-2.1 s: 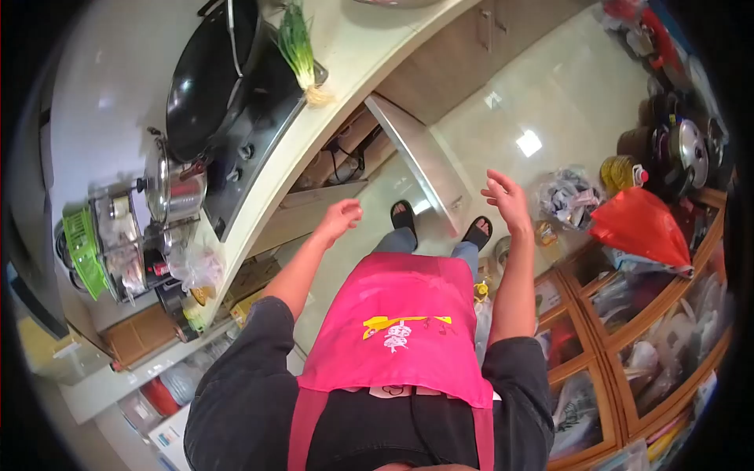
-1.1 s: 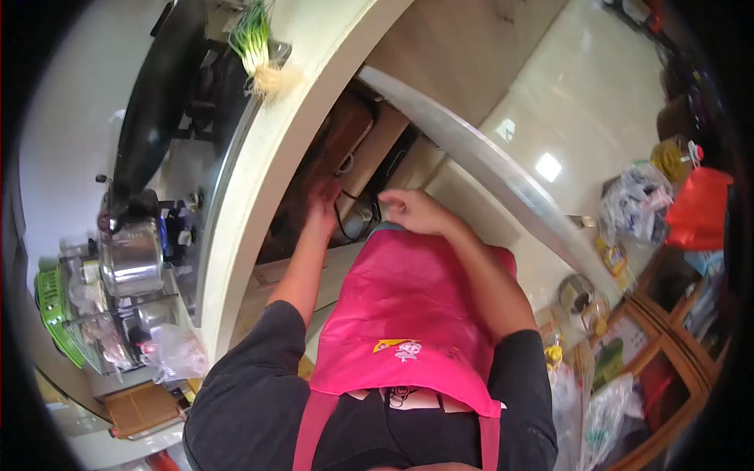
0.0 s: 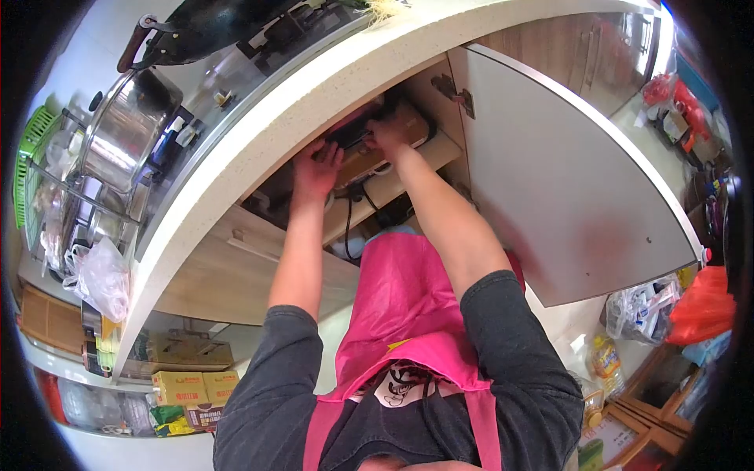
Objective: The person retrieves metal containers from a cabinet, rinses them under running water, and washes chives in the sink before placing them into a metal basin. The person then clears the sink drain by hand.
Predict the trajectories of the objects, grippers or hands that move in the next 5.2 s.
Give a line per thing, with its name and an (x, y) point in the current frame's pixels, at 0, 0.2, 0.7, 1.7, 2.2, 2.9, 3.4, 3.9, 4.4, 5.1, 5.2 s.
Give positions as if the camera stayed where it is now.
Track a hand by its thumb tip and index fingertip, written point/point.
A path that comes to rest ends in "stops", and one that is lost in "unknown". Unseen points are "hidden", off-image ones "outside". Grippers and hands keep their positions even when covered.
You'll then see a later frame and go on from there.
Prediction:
dark round pan: (351, 124) (357, 128) (353, 125) (360, 134) (361, 137) hidden hidden hidden hidden hidden hidden
left hand: (319, 143)/(318, 134) (323, 143)/(322, 131) (324, 144)/(329, 136) (314, 132)/(324, 128) (305, 130)/(325, 122) (300, 132)/(316, 118) (296, 128)/(315, 114) (297, 128)/(313, 114) (299, 127)/(312, 115) (351, 163)/(345, 156) (349, 166)/(344, 160)
right hand: (365, 121)/(367, 120) (375, 133)/(377, 130) (379, 133)/(373, 117) (373, 118)/(382, 106) (376, 121)/(379, 107) (363, 104)/(377, 90) (361, 103)/(371, 89) (354, 112)/(361, 92) (349, 115)/(345, 93) (355, 106)/(357, 82) (355, 106)/(356, 82)

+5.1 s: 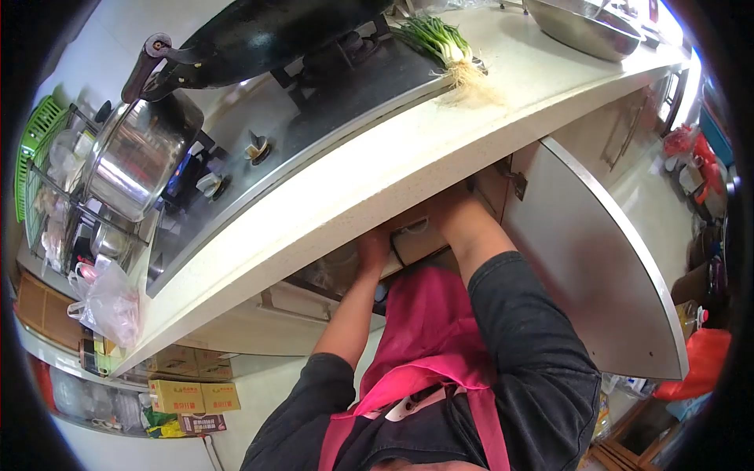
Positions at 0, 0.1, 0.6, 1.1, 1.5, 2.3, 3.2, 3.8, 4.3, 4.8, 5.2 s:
round steel tray: hidden hidden hidden hidden hidden (398, 183) (439, 301) (429, 318) stops
left hand: (385, 219)/(380, 210) (383, 222)/(378, 214) (385, 219)/(377, 207) (369, 196)/(370, 189) (358, 184)/(353, 173) (348, 194)/(350, 179) (358, 197)/(355, 178) (367, 197)/(369, 188) (378, 191)/(375, 180) (367, 171)/(367, 164) (364, 183)/(368, 175)
right hand: (399, 162)/(402, 133) (399, 162)/(401, 133) (406, 159)/(408, 129) (404, 171)/(408, 136) (428, 202)/(428, 178) (423, 197)/(427, 199) (493, 345)/(494, 340) (500, 345)/(499, 351) (436, 191)/(436, 173) (428, 169)/(421, 147) (403, 151)/(405, 124)

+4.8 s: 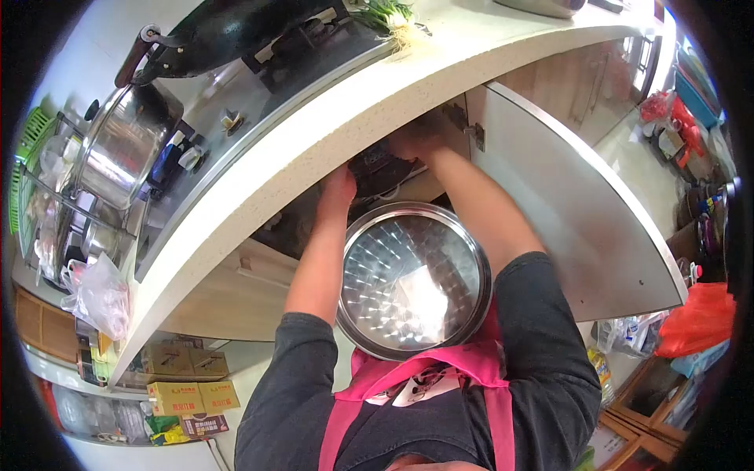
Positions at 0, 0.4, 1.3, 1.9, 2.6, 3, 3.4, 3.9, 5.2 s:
round steel tray: (413, 280) (413, 280) (413, 280) (413, 280) (413, 280) (393, 281) (371, 343) (298, 409) (685, 371)
rectangular steel tray: hidden hidden hidden (384, 172) (462, 244) (487, 218) (576, 238) (504, 328) hidden
left hand: (335, 141)/(334, 135) (332, 153)/(336, 146) (286, 136)/(299, 124) (284, 148)/(295, 136) (344, 223)/(340, 204) (358, 321)/(357, 310) (310, 360)/(312, 352) (189, 402)/(198, 393) outside/(617, 445)
right hand: (392, 133)/(384, 115) (365, 117)/(365, 93) (385, 106)/(389, 102) (434, 149)/(438, 149) (583, 300)/(585, 303) (659, 299)/(660, 306) (722, 254)/(707, 229) (682, 318)/(658, 281) unknown

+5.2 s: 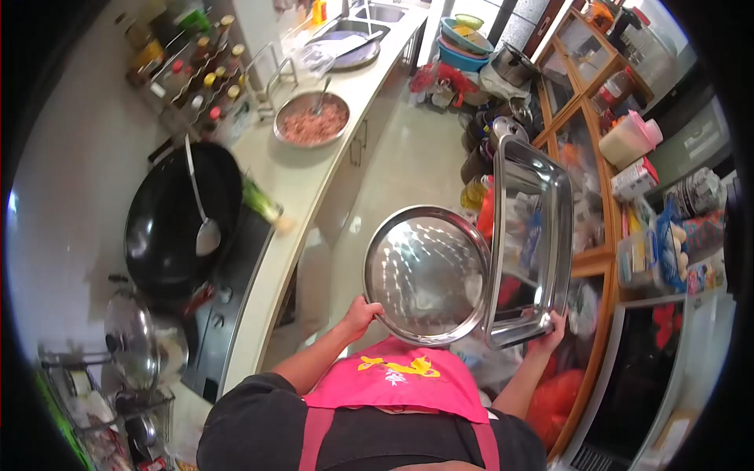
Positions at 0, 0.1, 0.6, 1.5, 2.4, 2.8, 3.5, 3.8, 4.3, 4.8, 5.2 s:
round steel tray: (426, 276) (432, 228) (407, 98) (371, 23) (365, 27) (363, 33) (368, 27) (362, 29) (366, 25) (377, 3) outside
rectangular steel tray: (530, 241) (531, 201) (479, 54) (414, 15) stops
left hand: (381, 309)/(382, 304) (392, 261)/(394, 255) (381, 112)/(378, 110) (377, 26)/(375, 26) (377, 17)/(373, 18) (356, 19)/(351, 20) (369, 24)/(364, 26) (355, 28)/(349, 29) outside outside outside
right hand: (554, 315)/(559, 297) (560, 277)/(560, 264) (511, 93)/(503, 89) (433, 22)/(435, 20) (369, 18)/(363, 18) (384, 22)/(383, 24) (391, 9)/(389, 9) (389, 15)/(387, 15) (394, 20)/(389, 24) (391, 14)/(393, 20) (438, 2)/(435, 2)

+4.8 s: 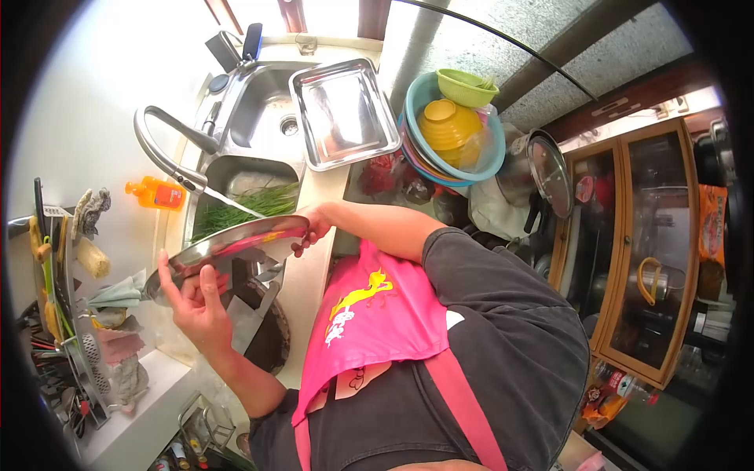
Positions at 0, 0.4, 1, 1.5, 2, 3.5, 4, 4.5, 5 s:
round steel tray: (230, 253) (303, 270) (430, 79) (468, 87) (458, 111) stops
rectangular steel tray: (344, 113) (344, 113) (344, 113) (344, 113) (338, 115) (300, 156) (270, 209) (237, 203) (242, 222)
small green plastic colander: (467, 87) (467, 87) (467, 87) (467, 87) (504, 96) (564, 158) (558, 170) stops
left hand: (205, 271)/(165, 254) (289, 388)/(242, 369) (457, 81)/(456, 48) (502, 102)/(487, 78) (351, 153)/(349, 165) (310, 219)/(307, 216) (271, 255)/(277, 257) (239, 261)/(239, 259) (243, 260)/(246, 258)
right hand: (276, 235)/(284, 251) (389, 200)/(378, 201) (452, 143)/(449, 128) (484, 119)/(480, 108) (514, 107)/(509, 106) (580, 176)/(581, 180) (575, 181)/(588, 175) (569, 177)/(586, 173) (329, 171)/(318, 153)

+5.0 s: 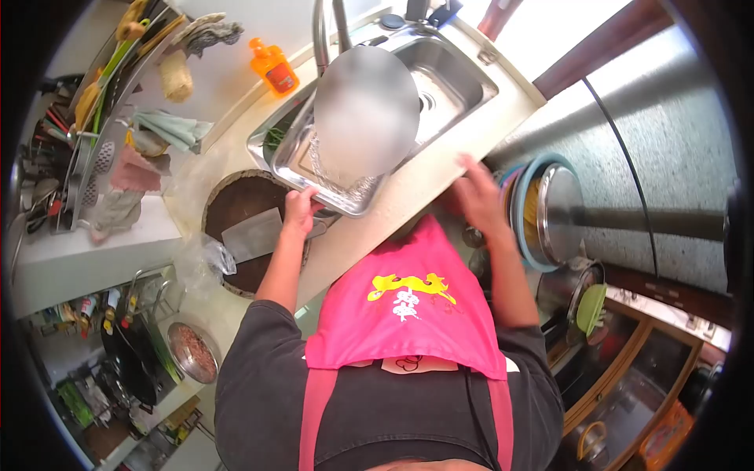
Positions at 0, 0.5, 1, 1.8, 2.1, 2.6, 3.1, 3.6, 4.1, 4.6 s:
rectangular steel tray: (336, 153) (336, 142) (334, 160) (349, 135) (322, 135) (318, 139) (293, 133) (303, 143) (539, 137) (611, 215)
left hand: (315, 187)/(319, 187) (326, 187)/(330, 185) (302, 199)/(307, 195) (281, 151)/(283, 149) (298, 169)/(278, 172) (280, 155)/(285, 152) (303, 144)/(281, 157) (308, 176)/(283, 160) (482, 173)/(470, 128) (575, 198)/(573, 173)
right hand: (460, 182)/(463, 160) (315, 185)/(302, 171) (397, 125)/(387, 114) (424, 112)/(422, 119) (372, 144)/(369, 141) (372, 106)/(365, 99) (355, 165)/(352, 156) (366, 142)/(380, 156) (567, 197)/(553, 210) (593, 249)/(581, 238)

